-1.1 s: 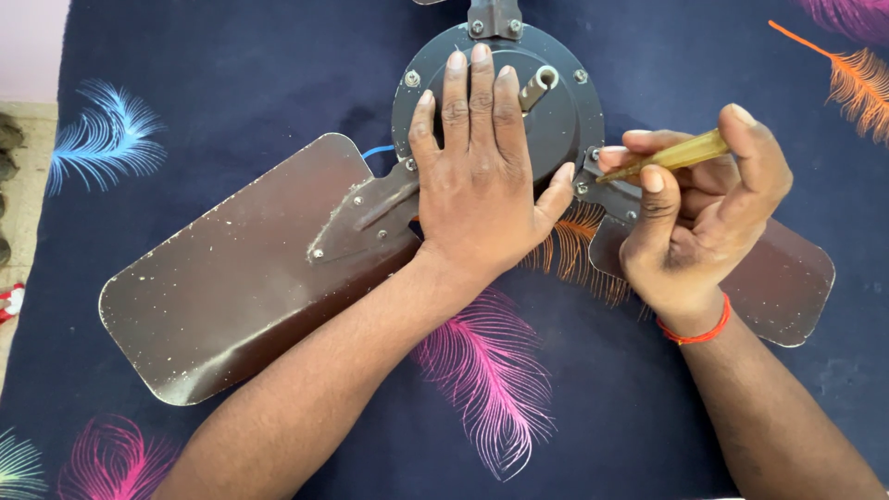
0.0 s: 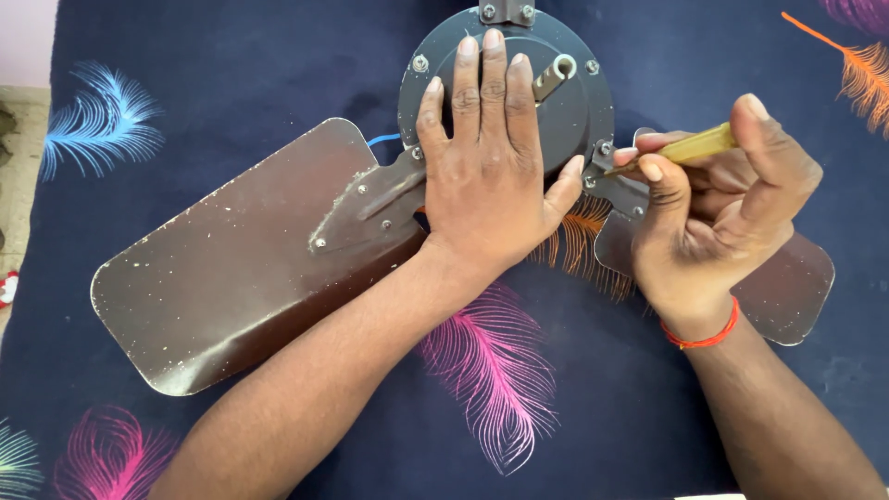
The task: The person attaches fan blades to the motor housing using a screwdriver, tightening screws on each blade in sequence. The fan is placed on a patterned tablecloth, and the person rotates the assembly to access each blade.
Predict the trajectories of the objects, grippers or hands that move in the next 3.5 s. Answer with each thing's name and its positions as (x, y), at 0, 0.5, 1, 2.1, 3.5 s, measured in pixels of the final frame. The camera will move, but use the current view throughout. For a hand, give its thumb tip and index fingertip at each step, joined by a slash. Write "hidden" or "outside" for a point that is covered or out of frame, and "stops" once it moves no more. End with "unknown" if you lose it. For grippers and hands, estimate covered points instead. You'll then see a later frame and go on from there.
yellow-handled screwdriver: (681, 151) (702, 146) (700, 146) (687, 136) (687, 168)
right hand: (654, 153)/(737, 120) (669, 150)/(775, 108) (663, 152)/(765, 119) (675, 147)/(752, 123) (658, 166)/(722, 134)

